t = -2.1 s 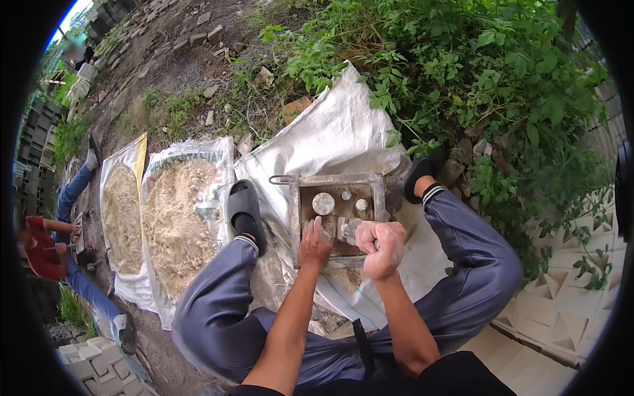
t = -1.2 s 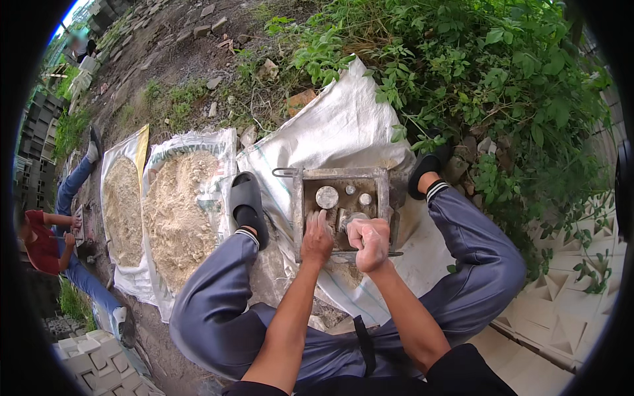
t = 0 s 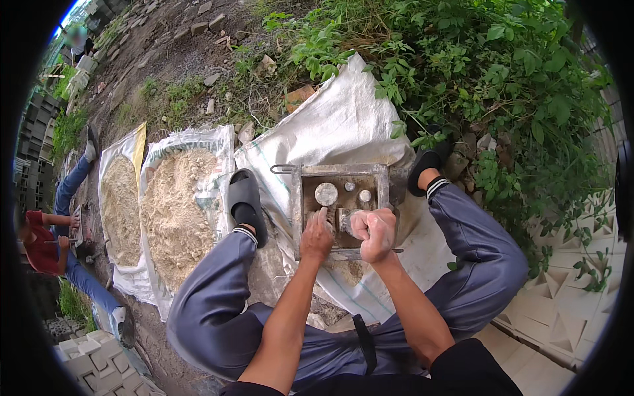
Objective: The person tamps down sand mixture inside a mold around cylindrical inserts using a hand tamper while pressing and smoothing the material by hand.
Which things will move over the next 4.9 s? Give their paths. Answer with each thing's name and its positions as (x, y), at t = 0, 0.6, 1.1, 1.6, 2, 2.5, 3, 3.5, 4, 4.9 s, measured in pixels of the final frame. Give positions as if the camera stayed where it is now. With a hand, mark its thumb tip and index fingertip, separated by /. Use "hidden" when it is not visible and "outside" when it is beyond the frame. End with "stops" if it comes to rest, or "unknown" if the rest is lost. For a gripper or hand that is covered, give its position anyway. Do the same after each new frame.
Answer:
metal hand tamper: (351, 222) (352, 221) (348, 221) (353, 220) (357, 224) (355, 218) (346, 210) (402, 237) (397, 239) (395, 231)
left hand: (322, 225)/(321, 209) (322, 224)/(319, 211) (325, 227)/(325, 210) (323, 225)/(322, 209) (323, 226)/(324, 212) (324, 223)/(316, 211) (325, 222)/(320, 211) (324, 216)/(322, 207) (328, 240)/(331, 209) (327, 215)/(329, 207)
right hand: (369, 213)/(373, 236) (384, 215)/(380, 237) (367, 218)/(369, 240) (369, 211)/(370, 235) (379, 223)/(377, 246) (383, 202)/(378, 228) (372, 190)/(363, 212) (421, 190)/(418, 219) (403, 194)/(398, 221) (402, 178)/(394, 207)

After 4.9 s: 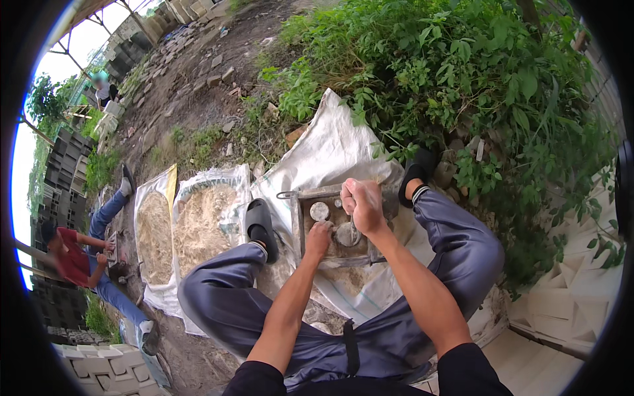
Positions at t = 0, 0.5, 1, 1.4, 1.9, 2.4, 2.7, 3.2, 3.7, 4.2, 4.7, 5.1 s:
left hand: (330, 230)/(332, 224) (331, 244)/(316, 230) (336, 232)/(341, 218) (333, 232)/(344, 224) (326, 250)/(315, 230) (333, 245)/(333, 236) (359, 267)/(357, 255) (366, 268)/(361, 251) (355, 268)/(342, 260) (340, 265)/(339, 260) (326, 264)/(325, 262) (327, 260)/(327, 261)
right hand: (352, 180)/(353, 205) (350, 178)/(353, 204) (358, 174)/(360, 198) (361, 171)/(362, 196) (353, 173)/(355, 198) (355, 169)/(354, 194) (361, 168)/(361, 192) (354, 172)/(356, 196) (349, 175)/(347, 198) (352, 172)/(351, 197) (353, 171)/(358, 195) (354, 174)/(360, 199)

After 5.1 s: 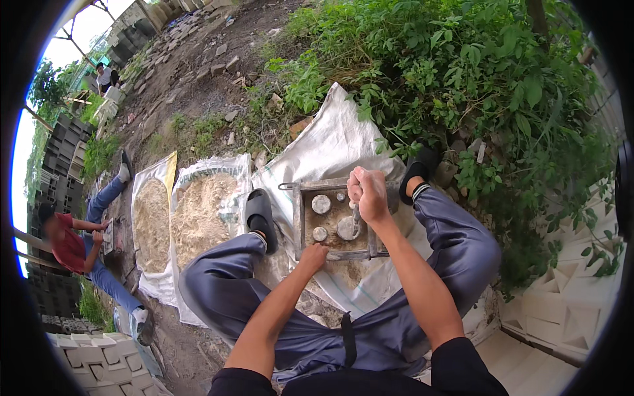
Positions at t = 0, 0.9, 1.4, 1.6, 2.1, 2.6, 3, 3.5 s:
left hand: (324, 253)/(325, 253) (353, 260)/(335, 245) (346, 246)/(335, 222) (352, 245)/(336, 221) (344, 243)/(333, 221) (329, 232)/(328, 233) (329, 241)/(316, 217) (331, 241)/(317, 228)

